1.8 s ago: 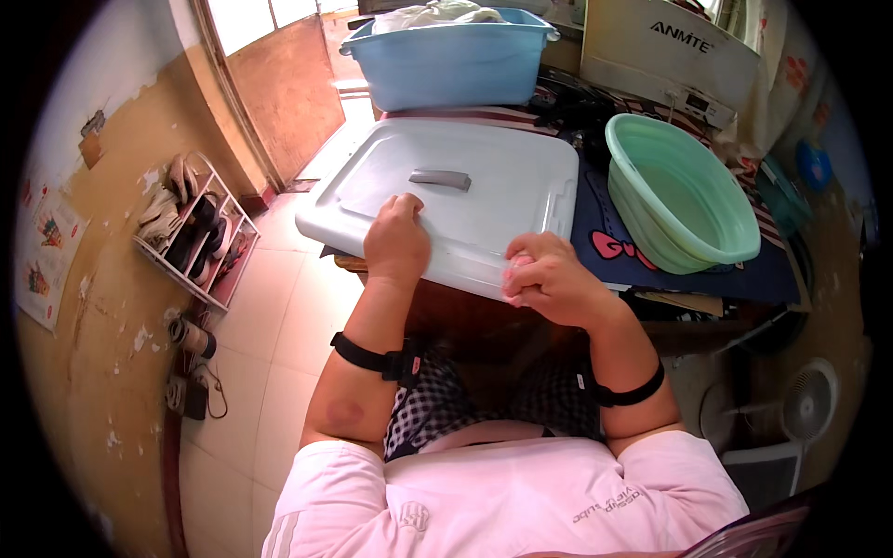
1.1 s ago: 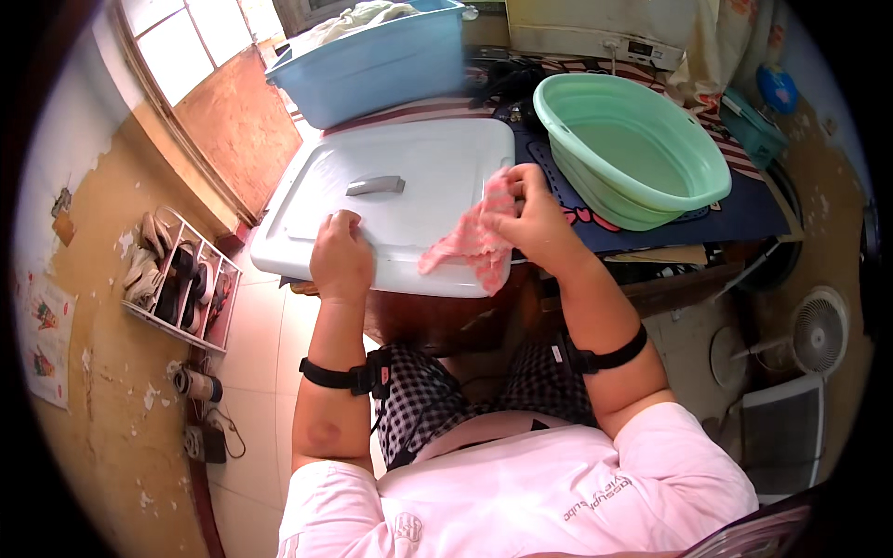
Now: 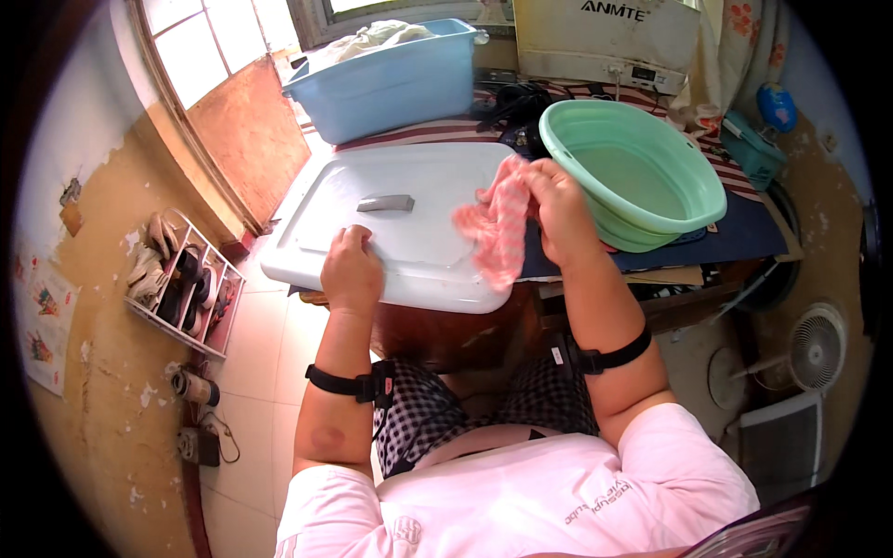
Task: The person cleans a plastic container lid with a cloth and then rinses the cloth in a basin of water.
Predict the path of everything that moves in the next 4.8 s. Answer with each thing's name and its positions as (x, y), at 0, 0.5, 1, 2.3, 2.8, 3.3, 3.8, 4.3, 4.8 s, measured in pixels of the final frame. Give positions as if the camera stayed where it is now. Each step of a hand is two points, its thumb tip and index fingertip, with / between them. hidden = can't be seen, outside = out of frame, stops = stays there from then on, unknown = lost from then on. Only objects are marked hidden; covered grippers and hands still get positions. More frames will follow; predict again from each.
pink cloth: (498, 220) (493, 236) (522, 225) (502, 232) (517, 229) (514, 231) (516, 231) (518, 226) (517, 236)
right hand: (522, 163)/(514, 173) (489, 264)/(496, 260) (725, 482)/(756, 444) (493, 268)/(496, 261) (497, 273)/(505, 263) (499, 279)/(508, 274) (502, 273)/(512, 268) (499, 264)/(507, 261) (500, 273)/(507, 266)

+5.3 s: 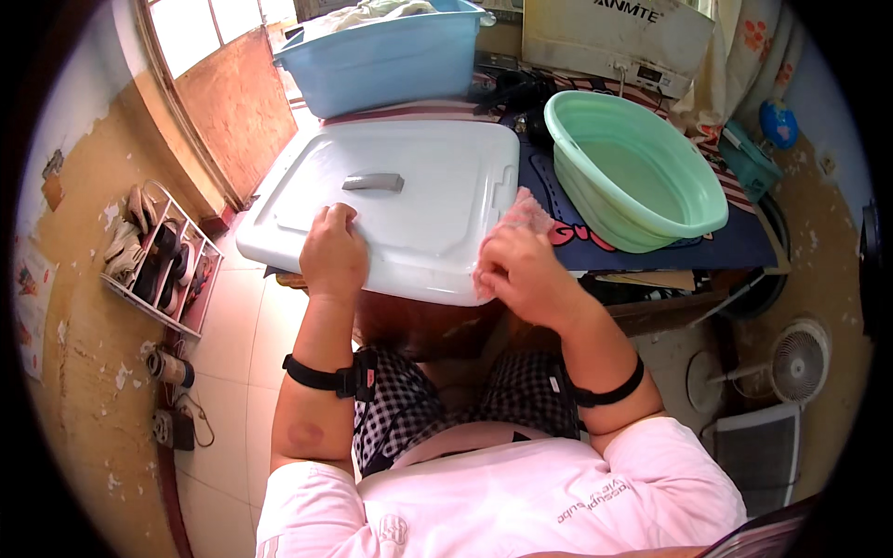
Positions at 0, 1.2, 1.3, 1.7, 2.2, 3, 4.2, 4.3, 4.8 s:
pink cloth: (516, 223) (511, 221) (503, 233) (503, 228) (504, 219) (501, 219) (490, 221) (486, 219) (485, 206)
left hand: (346, 219)/(350, 213) (349, 220)/(351, 213) (348, 221)/(351, 214) (350, 222)/(352, 214) (349, 221)/(350, 214) (351, 222)/(352, 215) (350, 221)/(347, 213) (376, 240)/(367, 213) (447, 277)/(428, 221)
right hand: (493, 264)/(500, 260) (466, 266)/(476, 259) (476, 261)/(486, 255) (481, 263)/(490, 258) (477, 264)/(485, 261) (477, 266)/(483, 262) (481, 234)/(493, 230) (481, 226)/(490, 223) (492, 202)/(485, 187)

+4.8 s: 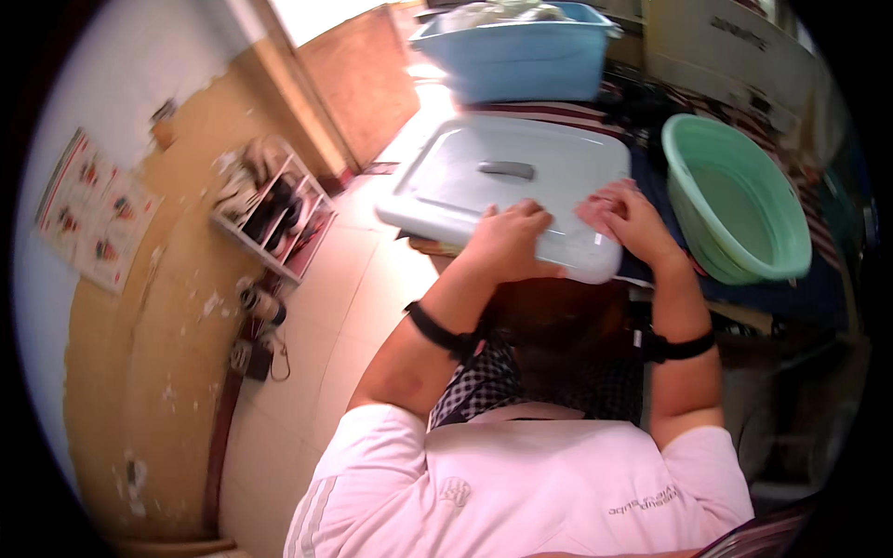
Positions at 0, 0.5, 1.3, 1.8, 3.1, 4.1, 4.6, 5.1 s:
pink cloth: (600, 209) (609, 215) (625, 227) (625, 227) (611, 228) (623, 224) (612, 226) (624, 218)
white plastic container lid with gray handle: (505, 190) (484, 179) (513, 185) stops
left hand: (558, 267)/(549, 214) (591, 214)/(585, 190) (584, 216)/(559, 187) (572, 210)/(553, 183) (545, 210)/(549, 197) stops
right hand: (606, 207)/(602, 192) (616, 210)/(612, 196) (633, 278)/(644, 252) (648, 285)/(658, 269) (590, 259)/(600, 254) (592, 243)/(595, 245) (598, 255)/(602, 258) (593, 244)/(598, 246)

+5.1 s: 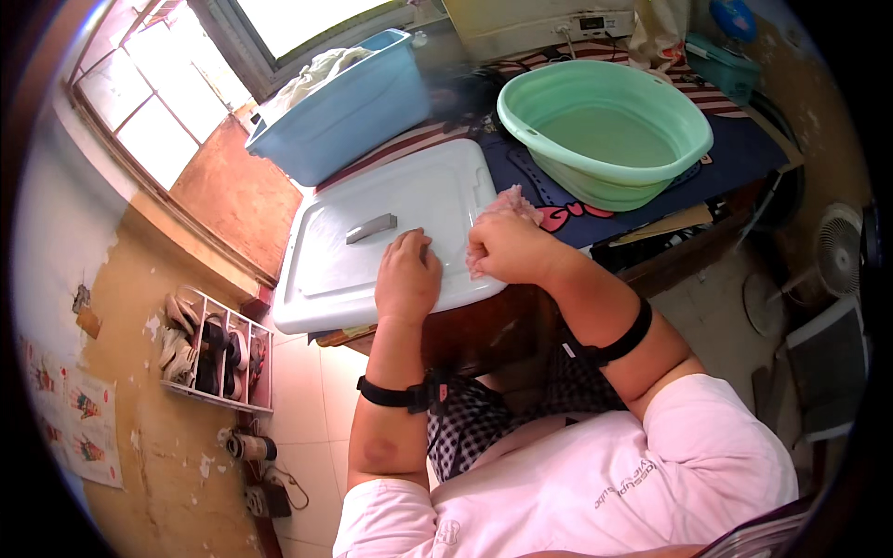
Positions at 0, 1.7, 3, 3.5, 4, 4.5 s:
pink cloth: (505, 212) (504, 208) (535, 222) (538, 239) (500, 244) (488, 211)
left hand: (427, 249)/(423, 237) (428, 247)/(423, 237) (425, 248)/(422, 239) (421, 248)/(420, 237) (466, 303)/(436, 240) (474, 288)/(431, 220)
right hand: (487, 254)/(493, 253) (476, 264)/(479, 259) (544, 198)/(553, 205) (559, 215)/(546, 184) (502, 267)/(479, 242) (481, 230)/(474, 206)

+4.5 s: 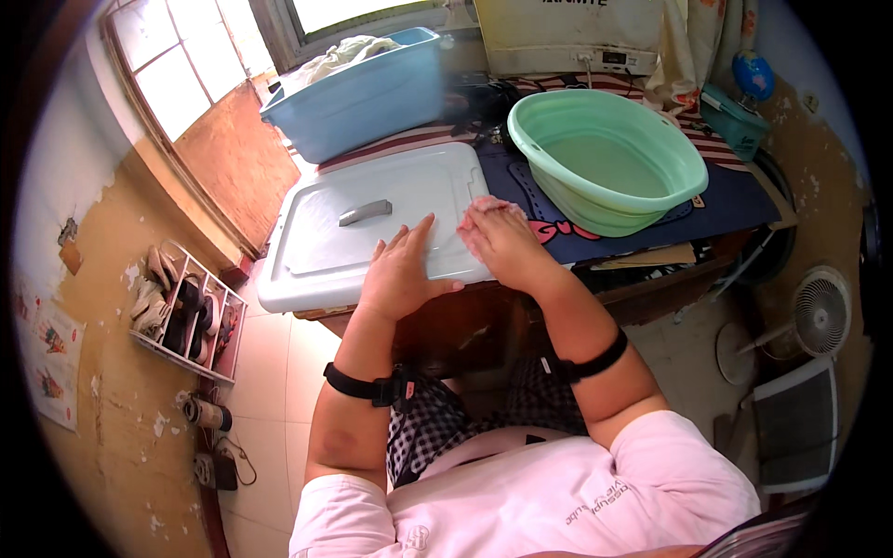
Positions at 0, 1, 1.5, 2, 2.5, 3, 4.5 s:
pink cloth: (481, 215) (481, 245) (463, 262) (458, 269) (463, 270) (476, 273) (437, 280)
left hand: (456, 285)/(426, 212) (393, 249)/(388, 208) (360, 243)/(353, 224) stops
right hand: (471, 232)/(469, 207) (473, 258)/(465, 244) (444, 250)/(451, 245) (437, 256)/(452, 248) (442, 254)/(449, 249) (450, 254)/(460, 249) (414, 261)/(417, 254)

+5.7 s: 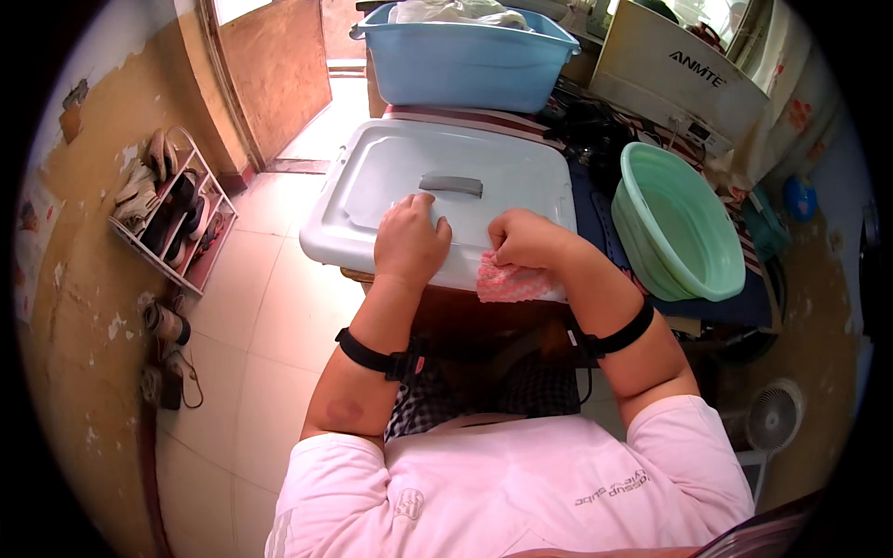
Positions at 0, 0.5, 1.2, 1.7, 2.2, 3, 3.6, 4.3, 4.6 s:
pink cloth: (511, 280) (507, 278) (534, 286) (505, 282) (513, 290) (503, 287) (502, 287) stops
right hand: (502, 258)/(499, 253) (488, 253)/(489, 249) (521, 264)/(531, 256) (495, 268)/(506, 257) (507, 280)/(516, 265) (490, 277)/(498, 258) stops

